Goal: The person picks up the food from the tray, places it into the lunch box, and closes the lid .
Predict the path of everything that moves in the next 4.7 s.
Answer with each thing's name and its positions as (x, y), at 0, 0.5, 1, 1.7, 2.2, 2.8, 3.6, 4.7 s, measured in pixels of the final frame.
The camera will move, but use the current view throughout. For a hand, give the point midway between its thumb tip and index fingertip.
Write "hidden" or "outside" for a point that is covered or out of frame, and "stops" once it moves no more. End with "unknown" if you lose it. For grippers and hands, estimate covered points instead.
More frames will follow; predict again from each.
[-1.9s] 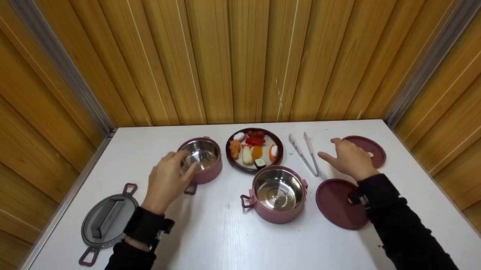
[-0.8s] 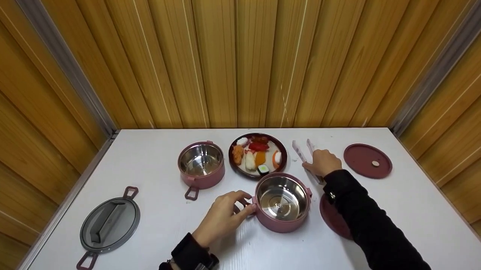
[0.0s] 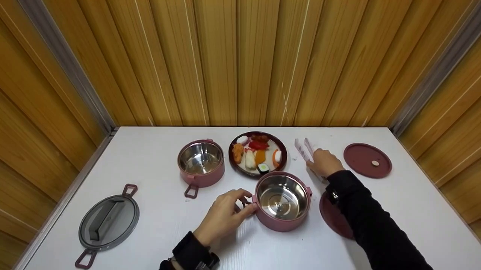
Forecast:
pink tongs: (307, 154) (310, 148) (312, 145) (304, 146) (294, 149) (293, 145) (287, 157) (280, 160)
right hand: (317, 165) (320, 158) (322, 154) (314, 153) (307, 158) (301, 151) (298, 165) (291, 168)

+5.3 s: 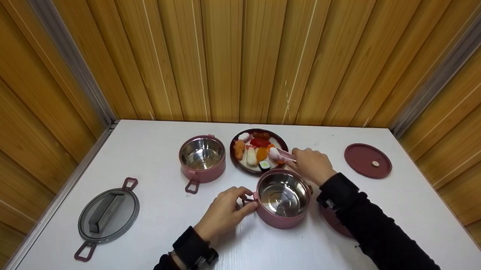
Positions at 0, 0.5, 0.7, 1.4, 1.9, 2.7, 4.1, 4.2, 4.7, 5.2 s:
pink tongs: (285, 156) (291, 153) (294, 152) (300, 159) (302, 171) (298, 184) (292, 192) stops
orange and white salmon sushi: (276, 155) (280, 149) (282, 148) (286, 155) (287, 167) (284, 182) (280, 194) (281, 194) (280, 195) (278, 198)
right hand: (295, 164) (300, 160) (303, 160) (309, 166) (310, 177) (308, 189) (303, 202) stops

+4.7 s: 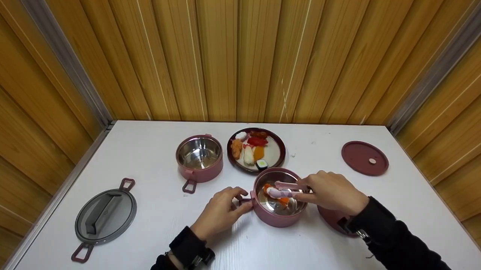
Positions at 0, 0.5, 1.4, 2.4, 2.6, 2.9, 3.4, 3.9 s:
pink tongs: (289, 190) (287, 191) (287, 182) (281, 151) (281, 147) (281, 146) (278, 144) (277, 143)
right hand: (301, 200) (300, 199) (295, 187) (289, 156) (289, 153) (290, 152) (287, 151) (285, 151)

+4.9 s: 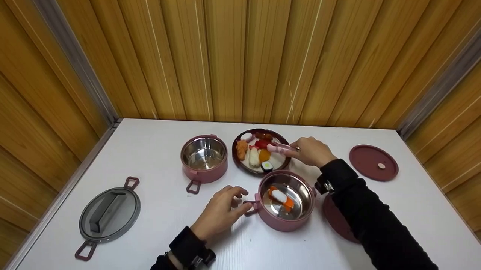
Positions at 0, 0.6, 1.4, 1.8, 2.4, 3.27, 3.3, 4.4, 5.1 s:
pink tongs: (283, 149) (293, 155) (287, 153) (287, 154) (288, 154) (294, 150) (294, 150) (300, 157) (301, 180)
red tuna sushi: (264, 145) (274, 151) (273, 150) (274, 151) (274, 151) (279, 145) (279, 145) (281, 151) (279, 176)
right hand: (291, 157) (301, 162) (296, 161) (296, 163) (296, 163) (302, 156) (302, 155) (309, 161) (310, 183)

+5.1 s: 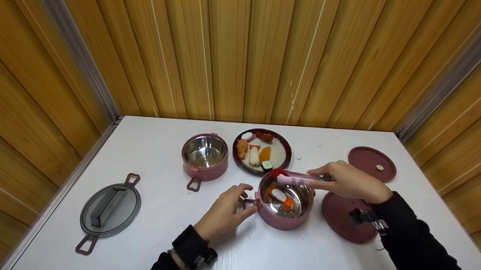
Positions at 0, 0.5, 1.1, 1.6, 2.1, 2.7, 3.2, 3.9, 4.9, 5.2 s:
pink tongs: (301, 179) (298, 195) (295, 204) (295, 204) (294, 204) (294, 204) (295, 202) (299, 198) (293, 165) (291, 156)
red tuna sushi: (279, 175) (275, 193) (274, 205) (275, 205) (275, 204) (275, 204) (276, 204) (279, 207) stops
left hand: (259, 201) (259, 201) (259, 202) (260, 202) (260, 203) (260, 203) (261, 201) (266, 198) (269, 195) (269, 195)
right hand: (310, 182) (306, 199) (304, 211) (302, 212) (304, 213) (304, 213) (302, 207) (306, 203) (302, 171) (299, 162)

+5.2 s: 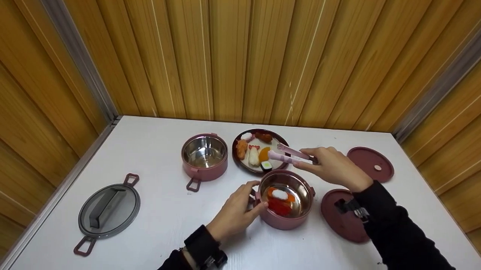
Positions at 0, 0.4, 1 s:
pink tongs: (291, 156) (292, 146) (293, 138)
right hand: (299, 162) (299, 152) (298, 143)

